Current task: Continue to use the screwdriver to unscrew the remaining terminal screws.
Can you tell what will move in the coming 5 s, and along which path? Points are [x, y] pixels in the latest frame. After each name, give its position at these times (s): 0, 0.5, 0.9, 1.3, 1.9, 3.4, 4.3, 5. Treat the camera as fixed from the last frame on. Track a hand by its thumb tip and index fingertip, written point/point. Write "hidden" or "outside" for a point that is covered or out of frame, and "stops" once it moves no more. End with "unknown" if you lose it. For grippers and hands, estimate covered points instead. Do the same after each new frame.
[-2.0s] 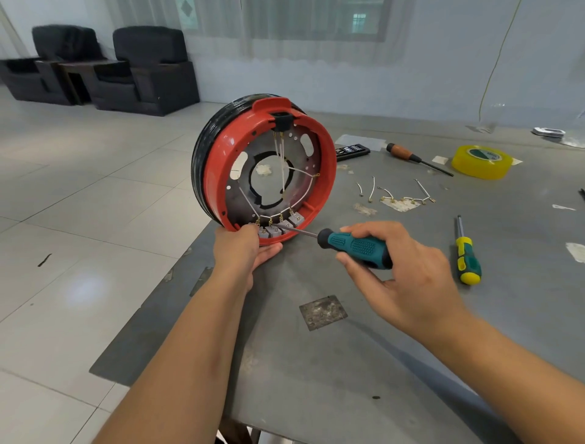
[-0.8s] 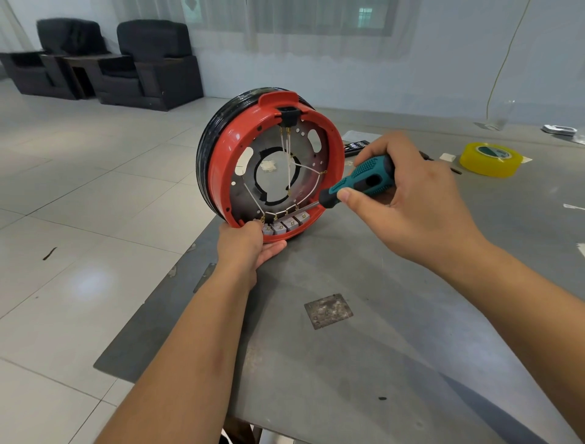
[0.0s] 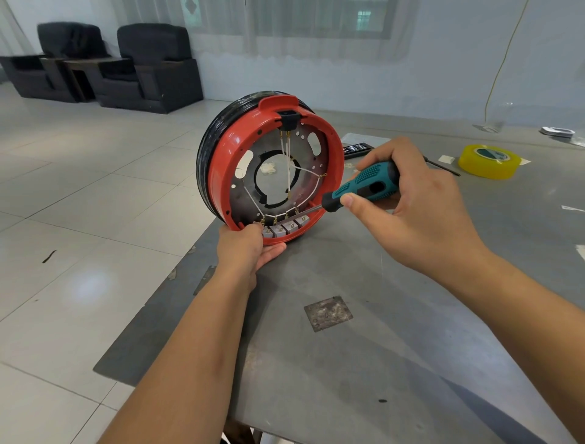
round red and black appliance housing: [271, 168] [272, 167] [272, 168] [271, 168] [268, 168] [266, 163] [297, 170] [300, 170]
teal and black screwdriver: [351, 194] [346, 196] [349, 222] [353, 240] [357, 233] [368, 268] [345, 262] [345, 262]
left hand: [259, 230]/[244, 223] [259, 230]/[246, 225] [260, 231]/[247, 225] [260, 231]/[250, 225] [259, 230]/[253, 225] [259, 222]/[257, 221] [277, 224]/[277, 226] [282, 229]/[279, 227]
right hand: [341, 196]/[361, 166] [339, 201]/[357, 171] [349, 232]/[367, 203] [353, 251]/[372, 220] [358, 243]/[376, 215] [384, 278]/[390, 258] [297, 215]/[296, 216] [293, 219]/[293, 220]

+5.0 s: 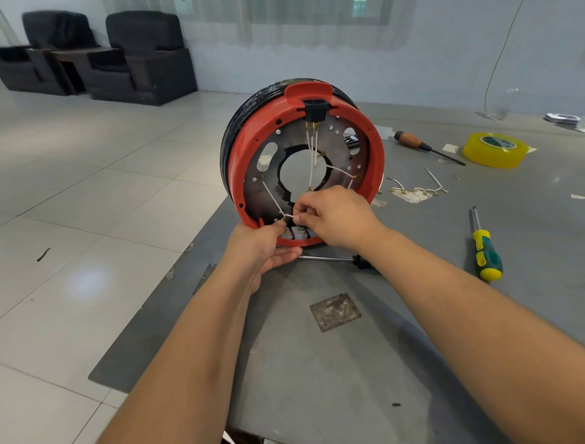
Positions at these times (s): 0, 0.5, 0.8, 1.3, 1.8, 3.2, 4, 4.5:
round red and black appliance housing: [303, 161] [304, 161] [303, 161] [306, 160] [302, 161] [300, 160] [326, 168] [325, 178]
teal and black screwdriver: [361, 261] [361, 261] [361, 261] [361, 261] [361, 261] [378, 256] [427, 249] [450, 274]
left hand: [284, 223]/[281, 222] [283, 224]/[281, 225] [284, 224]/[282, 225] [285, 224]/[284, 226] [285, 224]/[283, 226] [287, 220]/[285, 223] [312, 229]/[315, 238] [313, 220]/[311, 252]
right hand: [295, 213]/[296, 214] [295, 212]/[299, 212] [293, 213]/[296, 214] [293, 207]/[296, 209] [299, 211]/[301, 213] [358, 260]/[359, 244] [409, 217]/[416, 209] [380, 197]/[387, 184]

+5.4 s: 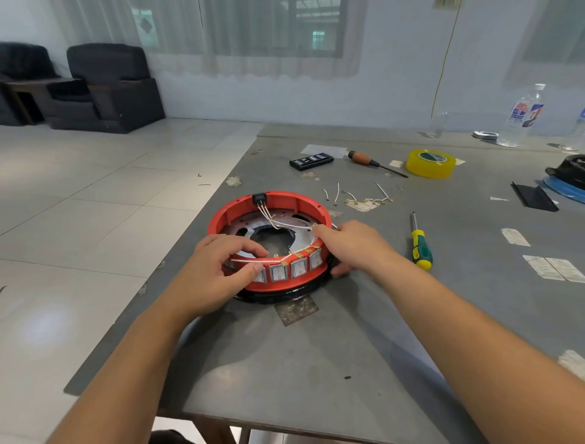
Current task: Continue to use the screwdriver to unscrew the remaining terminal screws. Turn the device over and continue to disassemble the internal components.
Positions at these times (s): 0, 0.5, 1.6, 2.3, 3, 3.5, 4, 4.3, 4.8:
round red and black appliance housing: [271, 245] [267, 248] [255, 253] [266, 232] [264, 198] [264, 198] [259, 194] [250, 195] [246, 194]
teal and black screwdriver: [366, 255] [366, 255] [366, 255] [366, 255] [366, 255] [366, 255] [366, 255] [356, 241] [361, 233]
left hand: [256, 265]/[266, 256] [282, 264]/[283, 255] [212, 223]/[215, 230] [230, 228]/[216, 234] [242, 223]/[219, 210] [251, 234]/[230, 225] [261, 237]/[232, 218] [253, 230]/[226, 223] [246, 230]/[217, 221]
right hand: [316, 226]/[327, 247] [307, 226]/[314, 235] [295, 217]/[327, 204] [298, 219]/[301, 223] [310, 212]/[318, 184] [311, 196]/[318, 182] [304, 201]/[312, 182] [339, 239]/[351, 223] [354, 231]/[359, 239]

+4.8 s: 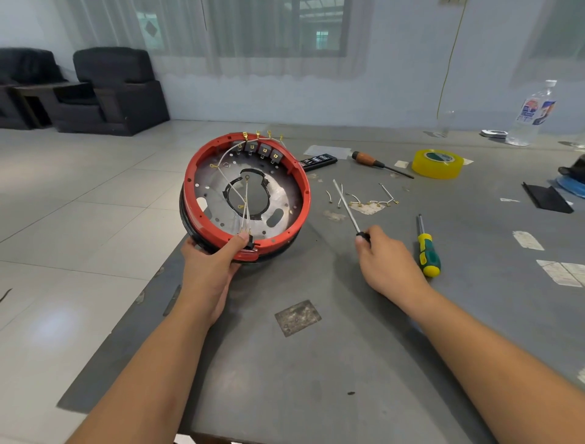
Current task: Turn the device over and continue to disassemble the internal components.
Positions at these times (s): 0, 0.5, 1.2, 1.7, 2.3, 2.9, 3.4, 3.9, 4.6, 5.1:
round red and black appliance housing: [246, 198] [242, 195] [252, 190] stops
teal and black screwdriver: [365, 240] [342, 247] [361, 218] [355, 223] [353, 226] [352, 228] [340, 247] [341, 262] [318, 253] [317, 256]
right hand: [358, 235]/[363, 243] [349, 255]/[345, 242] [391, 202]/[390, 207] [385, 206]/[379, 209] [382, 209]/[378, 212] [376, 216]/[379, 218] [355, 243]/[333, 240] [337, 261]/[337, 267] [325, 256]/[304, 242] [322, 257]/[304, 244]

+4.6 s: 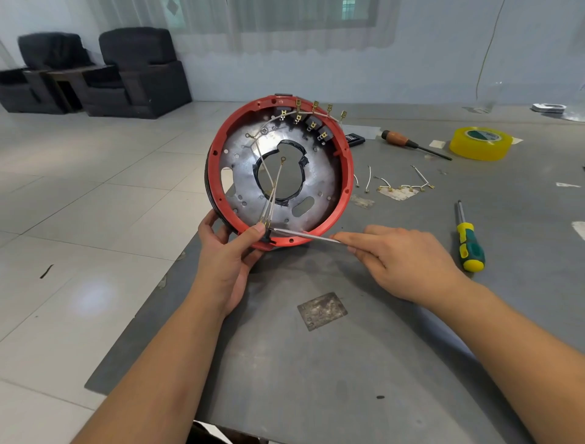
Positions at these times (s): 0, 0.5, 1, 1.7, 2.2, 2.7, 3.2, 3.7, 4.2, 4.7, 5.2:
round red and black appliance housing: [280, 171] [279, 173] [274, 173] [258, 172] [270, 170] [282, 172] [278, 174] [274, 173] [275, 174] [279, 174] [282, 175]
teal and black screwdriver: [346, 244] [344, 246] [340, 255] [325, 254] [337, 251] [341, 248] [335, 253] [327, 257] [335, 248] [337, 247] [339, 245]
left hand: [264, 230]/[232, 208] [265, 230]/[235, 209] [262, 229]/[232, 211] [253, 221]/[218, 216] [256, 226]/[231, 206] [257, 229]/[247, 209] [255, 228]/[246, 210] [254, 223]/[243, 207] [253, 223]/[243, 209] [254, 226]/[246, 211] [256, 225]/[249, 209]
right hand: [353, 246]/[330, 231] [350, 248]/[330, 233] [344, 259]/[329, 242] [333, 264]/[317, 242] [343, 254]/[330, 234] [346, 249]/[333, 236] [346, 259]/[331, 246] [350, 294]/[329, 262] [347, 255]/[330, 241] [344, 248]/[333, 234] [350, 249]/[334, 233]

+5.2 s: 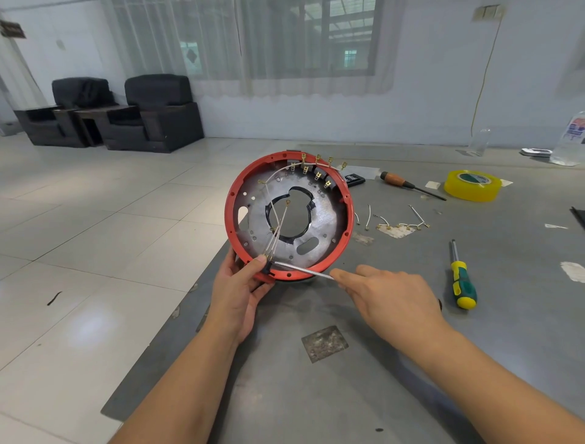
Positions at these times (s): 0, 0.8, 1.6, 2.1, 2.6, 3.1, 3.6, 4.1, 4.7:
round red and black appliance housing: [289, 215] [281, 214] [284, 214] [276, 213] [275, 212] [281, 213] stops
teal and black screwdriver: [340, 280] [336, 280] [335, 282] [327, 286] [326, 282] [330, 285] stops
right hand: [350, 284]/[335, 269] [353, 295]/[336, 282] [357, 308]/[339, 289] [360, 326]/[332, 291] [349, 293]/[327, 275] [345, 290]/[328, 278] [361, 321]/[332, 286] [367, 333]/[337, 288] [363, 313]/[335, 286]

